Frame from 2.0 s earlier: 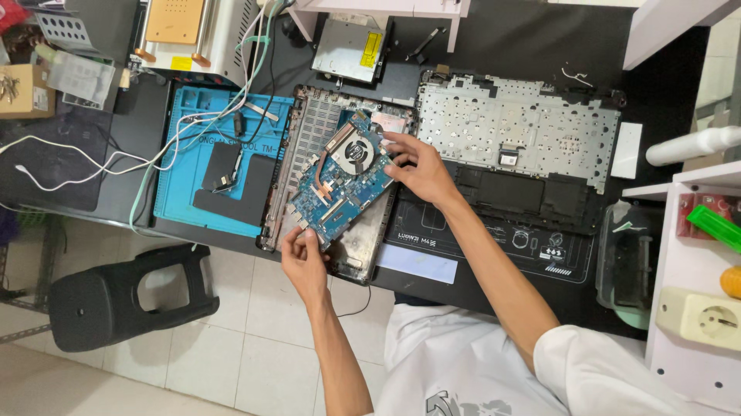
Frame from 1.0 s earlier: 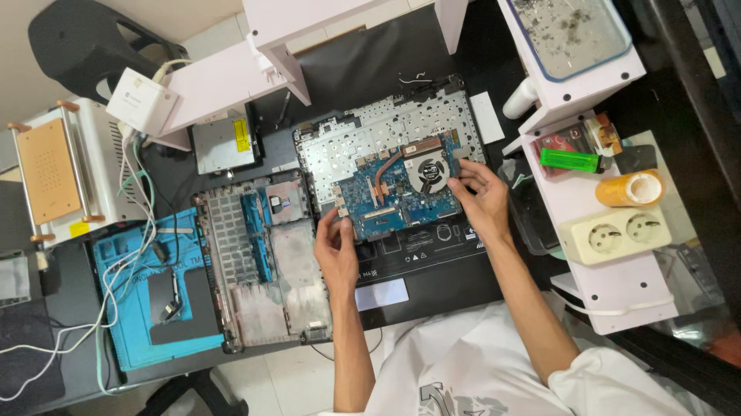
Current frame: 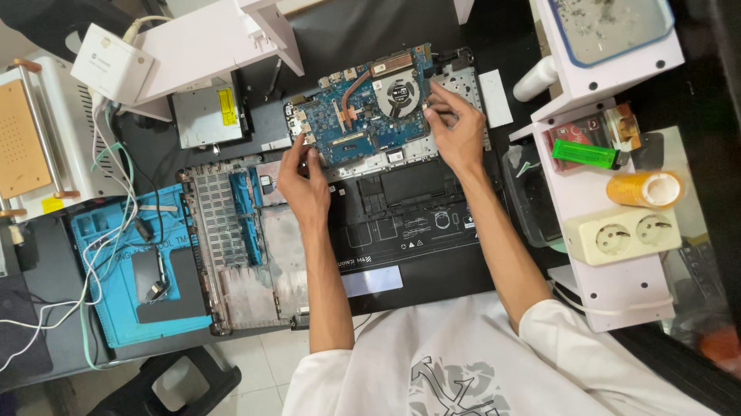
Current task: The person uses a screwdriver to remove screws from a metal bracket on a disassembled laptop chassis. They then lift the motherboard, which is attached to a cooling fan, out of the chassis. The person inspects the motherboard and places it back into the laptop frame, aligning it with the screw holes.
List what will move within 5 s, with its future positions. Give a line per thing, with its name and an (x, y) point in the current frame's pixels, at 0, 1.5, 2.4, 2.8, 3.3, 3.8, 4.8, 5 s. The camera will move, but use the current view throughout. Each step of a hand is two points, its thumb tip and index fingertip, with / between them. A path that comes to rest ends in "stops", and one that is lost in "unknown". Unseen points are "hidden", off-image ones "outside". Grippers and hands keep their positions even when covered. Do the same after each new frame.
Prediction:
blue laptop motherboard with cooling fan: (362, 111) (373, 125) (386, 94) (381, 97) (361, 106) (360, 105) (355, 109) (353, 115)
laptop bottom case with vents: (249, 240) (249, 240) (253, 244) (233, 240) stops
left hand: (312, 151)/(303, 133) (308, 155)/(289, 138) (312, 202)/(284, 192) (283, 213)/(271, 209) (297, 199)/(290, 193) (325, 152)/(306, 133) (298, 158)/(283, 142) (290, 159)/(273, 141)
right hand: (428, 114)/(431, 81) (460, 98)/(446, 80) (451, 107)/(462, 89) (444, 111)/(455, 95) (421, 117)/(431, 103) (424, 119)/(427, 101) (429, 133)/(431, 78) (424, 145)/(422, 98)

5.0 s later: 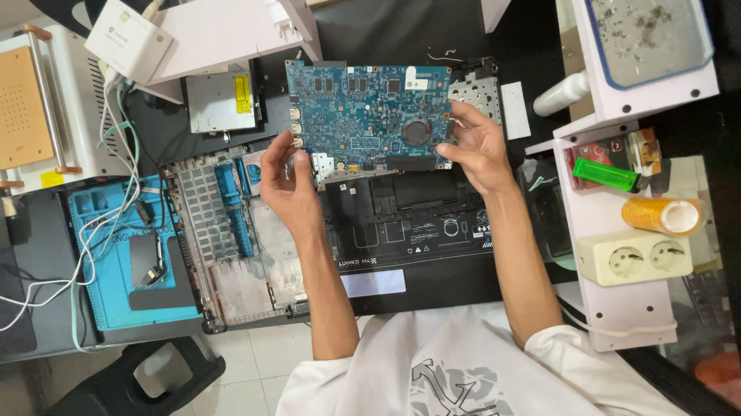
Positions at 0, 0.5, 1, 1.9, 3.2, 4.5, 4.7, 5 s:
blue laptop motherboard with cooling fan: (370, 114) (370, 149) (378, 148) (381, 143) (375, 221) (392, 126) stops
left hand: (302, 154)/(286, 135) (260, 170)/(293, 131) (312, 177)/(295, 139) (272, 167)/(301, 125) (376, 151)/(393, 128) (331, 172)/(330, 160) stops
right hand: (439, 151)/(442, 103) (453, 156)/(441, 156) (445, 131)/(459, 94) (471, 181)/(459, 179) (425, 163)/(415, 155) (477, 122)/(478, 109) stops

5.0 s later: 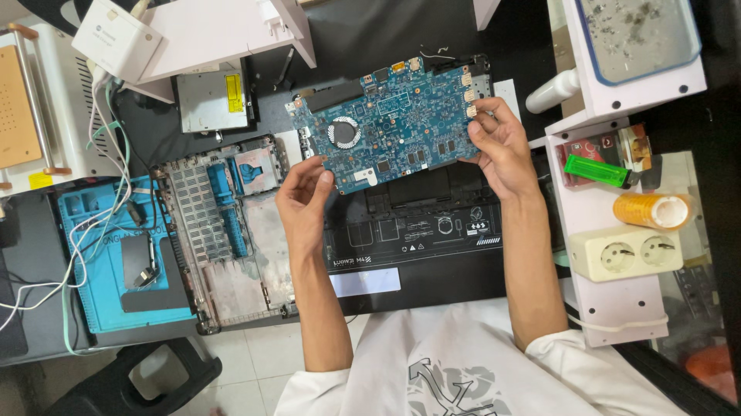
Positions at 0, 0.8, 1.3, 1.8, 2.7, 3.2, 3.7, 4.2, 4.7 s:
blue laptop motherboard with cooling fan: (386, 125) (360, 131) (369, 200) (376, 130) (365, 104) (363, 106) stops
left hand: (330, 175)/(322, 160) (292, 153)/(279, 131) (368, 132)/(369, 105) (293, 142)/(292, 128) (319, 152)/(305, 130) (318, 151)/(303, 128) (318, 151)/(303, 129) (317, 152)/(303, 129) (314, 153)/(297, 132)
right hand: (470, 124)/(471, 108) (438, 166)/(434, 149) (420, 156)/(411, 138) (448, 124)/(449, 113) (432, 123)/(437, 95) (432, 121)/(436, 96) (438, 118)/(438, 97) (438, 118)/(438, 97) (433, 124)/(432, 105)

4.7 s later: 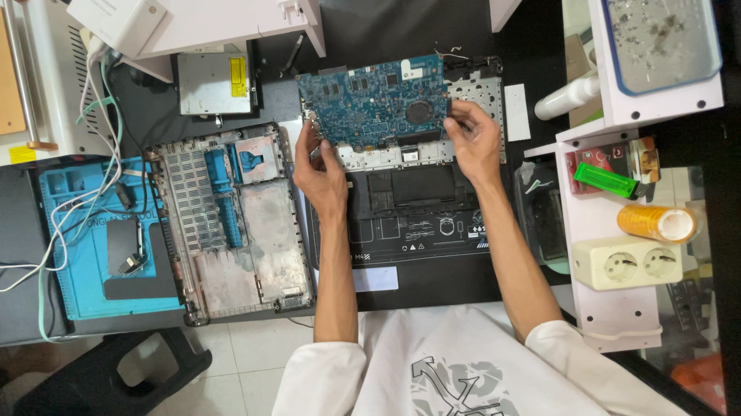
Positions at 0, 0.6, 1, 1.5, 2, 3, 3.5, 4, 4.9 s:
blue laptop motherboard with cooling fan: (374, 104) (396, 137) (395, 135) (389, 89) (375, 107) (370, 113) (369, 114) (372, 107) (375, 107)
left hand: (324, 144)/(309, 122) (329, 145)/(314, 127) (331, 144)/(314, 127) (313, 126)/(314, 111) (311, 143)/(307, 128) (312, 154)/(300, 131) (316, 156)/(302, 134) (332, 150)/(320, 131) (349, 149)/(336, 131)
right hand: (445, 122)/(446, 103) (477, 107)/(487, 90) (480, 105)/(480, 70) (448, 89)/(475, 48) (433, 106)/(449, 62) (428, 103)/(439, 69) (424, 104)/(431, 87) (430, 110)/(431, 91) (465, 153)/(465, 143)

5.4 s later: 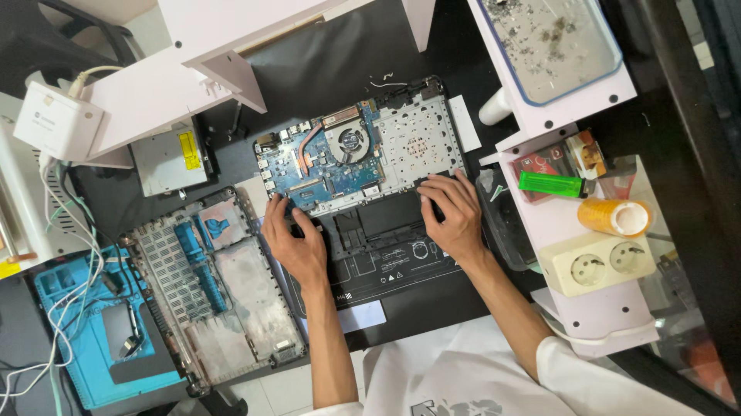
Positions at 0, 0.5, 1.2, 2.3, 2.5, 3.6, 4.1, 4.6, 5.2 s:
left hand: (296, 212)/(286, 200) (295, 212)/(286, 201) (294, 215)/(286, 205) (292, 212)/(282, 198) (292, 214)/(282, 201) (288, 210)/(279, 197) (293, 227)/(285, 216) (290, 232)/(284, 221) (291, 235)/(283, 223)
right hand: (426, 198)/(423, 191) (424, 195)/(421, 189) (425, 198)/(422, 192) (429, 195)/(423, 188) (428, 196)/(421, 189) (426, 195)/(419, 189) (431, 211)/(423, 208) stops

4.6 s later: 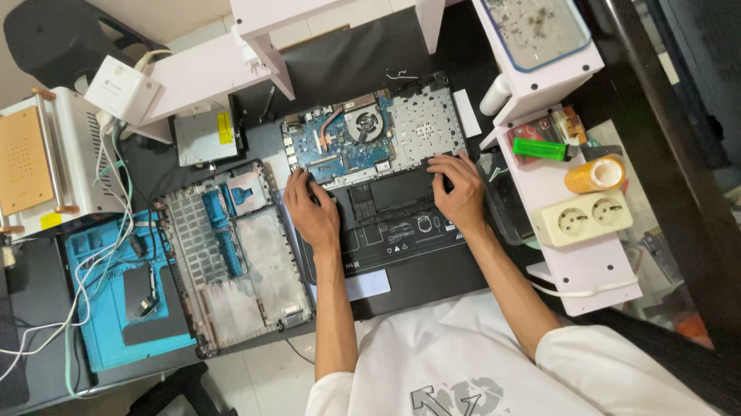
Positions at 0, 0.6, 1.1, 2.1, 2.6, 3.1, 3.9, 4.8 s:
left hand: (313, 186)/(309, 176) (314, 189)/(308, 178) (313, 187)/(309, 178) (312, 182)/(304, 170) (312, 179)/(305, 167) (314, 179)/(308, 167) (343, 204)/(330, 187) (315, 215)/(311, 206)
right hand: (439, 173)/(433, 171) (440, 174)/(435, 172) (443, 174)/(437, 172) (440, 170)/(433, 165) (439, 166)/(432, 162) (440, 167)/(434, 164) (435, 181)/(445, 155) (453, 179)/(470, 150)

